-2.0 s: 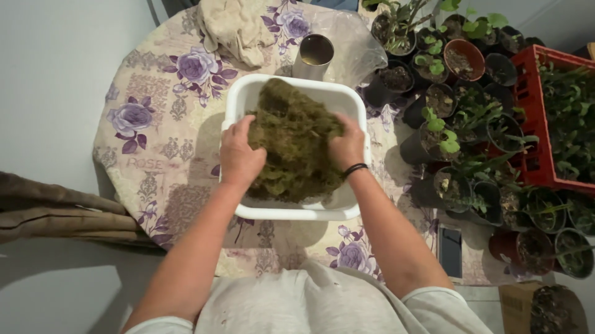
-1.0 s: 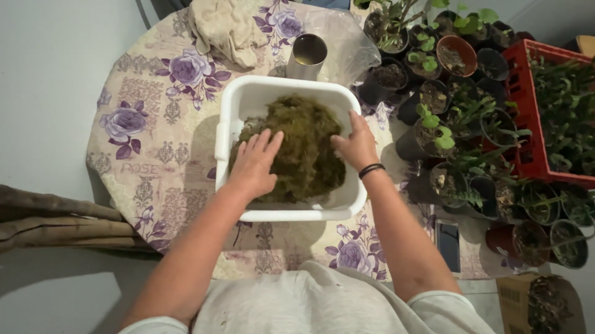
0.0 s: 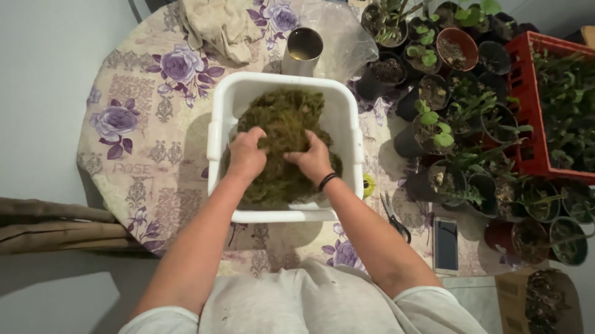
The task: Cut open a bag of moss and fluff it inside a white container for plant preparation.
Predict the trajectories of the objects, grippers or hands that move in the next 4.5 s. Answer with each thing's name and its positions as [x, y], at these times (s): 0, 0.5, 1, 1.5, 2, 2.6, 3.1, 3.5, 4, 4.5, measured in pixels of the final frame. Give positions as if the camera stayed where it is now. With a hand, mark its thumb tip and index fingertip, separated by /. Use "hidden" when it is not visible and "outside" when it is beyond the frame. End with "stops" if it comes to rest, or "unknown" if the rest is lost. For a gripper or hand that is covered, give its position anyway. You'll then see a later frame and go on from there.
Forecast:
clump of green-brown moss: [283, 146] [286, 143] [279, 142] [278, 142] [275, 146] [280, 143] [276, 148] [285, 142] [271, 137] [272, 144]
left hand: [264, 149]/[264, 138] [249, 129]/[244, 125] [240, 133]/[240, 126] [234, 122]/[237, 113] [234, 134]/[237, 125] [298, 152]/[301, 146] [278, 180]/[283, 173] [285, 169]/[286, 158] [304, 151]/[273, 119] [261, 155]/[256, 126]
right hand: [281, 156]/[296, 131] [329, 144]/[334, 135] [310, 141]/[326, 123] [286, 188]/[289, 181] [288, 181]/[285, 169] [264, 196]/[269, 180] [314, 164]/[319, 139] [332, 140]/[328, 113] [290, 145]/[307, 120] [321, 134]/[321, 121]

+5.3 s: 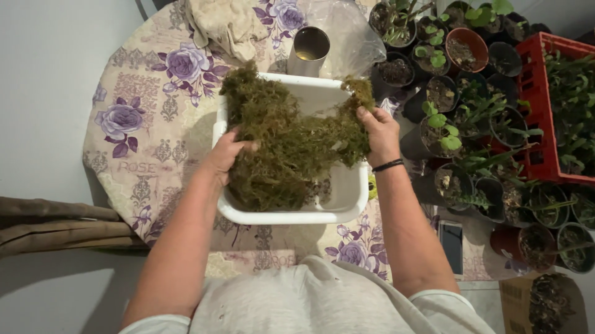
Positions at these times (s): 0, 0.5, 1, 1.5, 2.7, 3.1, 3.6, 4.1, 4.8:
clump of green-brown moss: [284, 144] [278, 140] [271, 143] [277, 145] [275, 144] [278, 141] [282, 142] [284, 144] [285, 145]
left hand: [260, 146]/[256, 128] [238, 161]/[237, 145] [260, 162]/[255, 134] [248, 164]/[245, 142] [233, 156]/[244, 154] [234, 166]/[255, 140] [302, 157]/[264, 131] [281, 159]/[263, 136] [284, 152]/[253, 131]
right hand: [361, 109]/[364, 110] [357, 112]/[364, 105] [299, 160]/[310, 126] [349, 126]/[351, 114] [323, 176]/[317, 156] [309, 126]/[315, 102] [315, 118]/[334, 93] [327, 145]/[332, 136] [331, 136]/[335, 145]

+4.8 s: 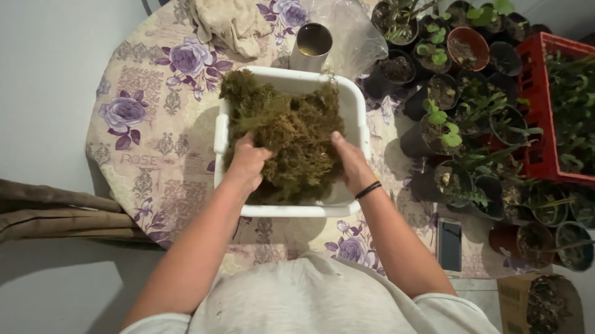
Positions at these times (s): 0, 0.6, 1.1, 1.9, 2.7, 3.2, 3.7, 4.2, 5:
left hand: [285, 147]/[255, 127] [285, 139]/[250, 143] [275, 138]/[254, 128] [267, 129]/[254, 121] [301, 159]/[289, 138] [284, 157]/[288, 146] [269, 157]/[264, 141] [259, 150]/[253, 131] [308, 154]/[307, 157]
right hand: [332, 131]/[336, 141] [328, 151]/[337, 140] [331, 166]/[336, 156] [316, 150]/[328, 124] [336, 125]/[328, 131] [341, 131]/[343, 119] [345, 120]/[342, 97] [313, 172]/[317, 144] [323, 124]/[328, 92]

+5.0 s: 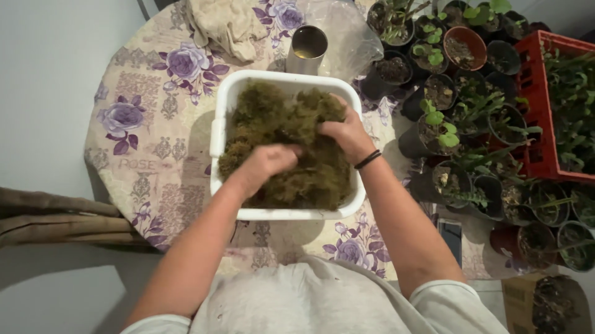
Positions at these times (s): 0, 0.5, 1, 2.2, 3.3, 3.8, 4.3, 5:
clump of green-brown moss: [286, 144] [291, 148] [290, 147] [295, 150] [297, 152] [298, 152] [289, 151] [288, 152]
left hand: [300, 158]/[300, 161] [292, 127]/[263, 119] [277, 119]/[275, 119] [240, 113]/[228, 98] [286, 132]/[298, 119] [274, 112]/[273, 106] [298, 119]/[297, 117] [269, 105]/[267, 90]
right hand: [316, 128]/[321, 95] [334, 121]/[333, 110] [331, 134]/[332, 118] [367, 136]/[363, 124] [356, 142]/[349, 128] [363, 137]/[357, 125] [302, 158]/[307, 129] [325, 147]/[326, 131]

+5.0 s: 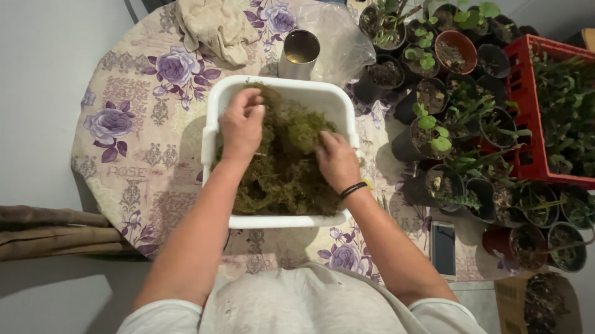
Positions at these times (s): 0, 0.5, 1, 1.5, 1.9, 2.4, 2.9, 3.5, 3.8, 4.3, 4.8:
left hand: [260, 108]/[259, 93] [263, 114]/[257, 90] [289, 130]/[289, 119] [290, 129]/[287, 109] [280, 108]/[276, 102] [279, 94]/[280, 83] [291, 98]/[293, 89] [290, 132]/[291, 116] [275, 122]/[281, 109] [247, 95]/[243, 84] [252, 113]/[238, 92]
right hand: [318, 150]/[319, 134] [304, 145]/[308, 126] [302, 135]/[294, 115] [324, 115]/[322, 106] [337, 110]/[340, 104] [298, 165]/[307, 156] [296, 144]/[307, 134] [320, 129]/[323, 123] [336, 126]/[337, 126] [335, 138]/[337, 116] [294, 158]/[298, 141]

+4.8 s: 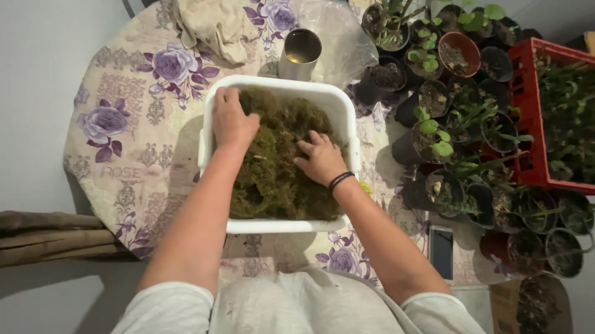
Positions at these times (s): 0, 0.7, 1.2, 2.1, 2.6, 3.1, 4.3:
clump of green-brown moss: [282, 156] [294, 159] [307, 146] [330, 118] [294, 149] [302, 154] [296, 162]
left hand: [253, 116]/[238, 94] [298, 112]/[299, 86] [251, 159]/[241, 112] [249, 121]/[242, 109] [303, 121]/[298, 101] [304, 108]/[308, 117] [281, 126]/[287, 111]
right hand: [295, 161]/[299, 144] [294, 136]/[306, 99] [347, 106]/[361, 81] [405, 50]/[420, 39] [309, 110]/[305, 105] [324, 113]/[330, 106] [320, 125]/[328, 107]

